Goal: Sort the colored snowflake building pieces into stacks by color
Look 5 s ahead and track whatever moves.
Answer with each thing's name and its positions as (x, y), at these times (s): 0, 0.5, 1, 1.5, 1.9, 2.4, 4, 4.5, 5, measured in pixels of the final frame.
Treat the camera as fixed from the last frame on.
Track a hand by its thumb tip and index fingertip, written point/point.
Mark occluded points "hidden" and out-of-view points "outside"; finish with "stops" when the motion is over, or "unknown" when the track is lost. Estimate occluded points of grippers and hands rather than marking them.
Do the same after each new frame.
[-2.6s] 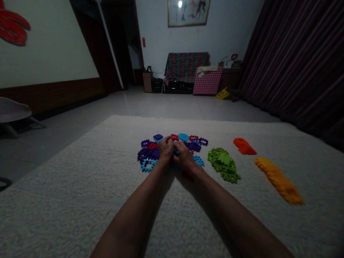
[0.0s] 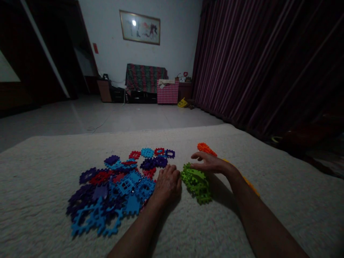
solid green snowflake piece: (197, 174) (198, 167) (187, 153) (188, 151) (188, 150) (188, 150) (188, 150) (188, 150) hidden
green cutout snowflake piece: hidden hidden hidden hidden hidden hidden hidden (193, 159) (187, 148)
right hand: (190, 166)/(190, 159) (196, 170)/(195, 166) (186, 155)/(188, 147) (187, 154)/(190, 149) (187, 153)/(190, 150) (191, 161)/(194, 159) unknown

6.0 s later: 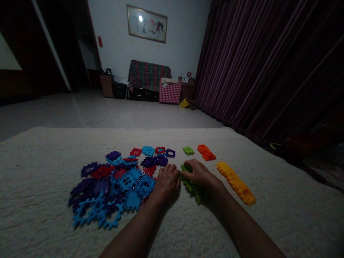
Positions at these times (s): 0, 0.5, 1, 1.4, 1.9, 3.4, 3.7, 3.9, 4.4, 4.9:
green ring snowflake piece: (187, 168) (195, 159) (199, 166) (198, 156) (189, 150) (188, 149) (188, 149) (188, 149) (188, 149) hidden
green window snowflake piece: hidden hidden hidden hidden hidden (192, 153) (192, 160) (192, 164) (191, 164) (191, 151)
right hand: (183, 172)/(183, 164) (195, 159)/(191, 160) (197, 170)/(200, 159) (195, 159)/(197, 154) (188, 151)/(190, 148) (199, 156)/(195, 155) unknown

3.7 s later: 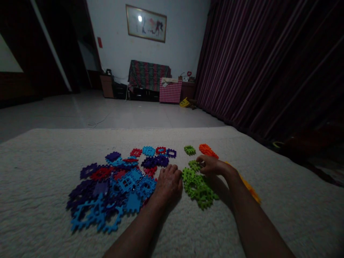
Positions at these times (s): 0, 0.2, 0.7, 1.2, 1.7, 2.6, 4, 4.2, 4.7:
green window snowflake piece: (193, 160) (193, 164) (193, 164) (193, 151) (190, 147) stops
green window snowflake piece: hidden hidden hidden hidden hidden hidden (187, 175) (189, 168) (197, 164)

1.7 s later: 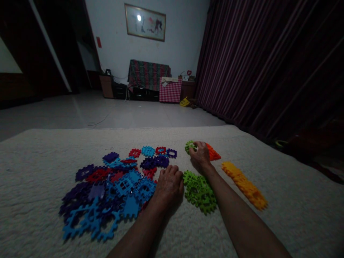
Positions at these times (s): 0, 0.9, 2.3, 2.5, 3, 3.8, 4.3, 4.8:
green window snowflake piece: hidden hidden (189, 176) (190, 169) (198, 164) (192, 148) stops
right hand: (192, 148)/(191, 144) (187, 151)/(193, 144) (193, 174)/(189, 172) (194, 168)/(188, 163) (197, 166)/(200, 159) (193, 146)/(194, 143) (194, 146)/(195, 142) (202, 171)/(203, 168)

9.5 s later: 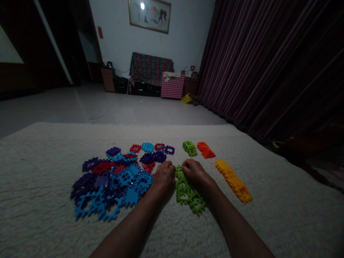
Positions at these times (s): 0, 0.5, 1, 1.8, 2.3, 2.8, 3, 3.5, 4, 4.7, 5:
green window snowflake piece: (181, 171) (184, 156) (186, 166) (194, 152) (193, 152) (193, 152) (193, 152) (193, 152) hidden hidden hidden
green square frame piece: hidden hidden hidden (195, 181) (195, 181) (192, 181) (192, 179) (196, 170) (198, 157) (195, 153) (194, 154)
right hand: (184, 167)/(182, 170) (189, 158)/(185, 154) (185, 172)/(185, 162) (191, 154)/(197, 147) (192, 154)/(198, 148) (197, 178)/(196, 177) (197, 175)/(196, 177) (194, 173)/(196, 165) (194, 161)/(198, 152) (192, 156)/(198, 149) (195, 156)/(199, 149)

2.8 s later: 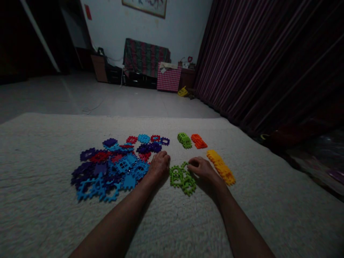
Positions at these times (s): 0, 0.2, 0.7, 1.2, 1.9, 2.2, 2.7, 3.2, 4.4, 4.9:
green square frame piece: (185, 168) (185, 167) (189, 159) (191, 148) (189, 145) stops
green ring snowflake piece: hidden hidden (189, 188) (189, 188) (189, 188) (189, 188) (189, 188) (189, 188) (200, 174) (196, 170)
right hand: (189, 166)/(189, 166) (189, 164)/(189, 166) (187, 162)/(190, 155) (188, 151)/(191, 143) (186, 147)/(191, 141) (189, 146)/(193, 141) (194, 155)/(192, 151) (194, 181)/(191, 173) (200, 178)/(199, 163) (191, 171)/(200, 163)

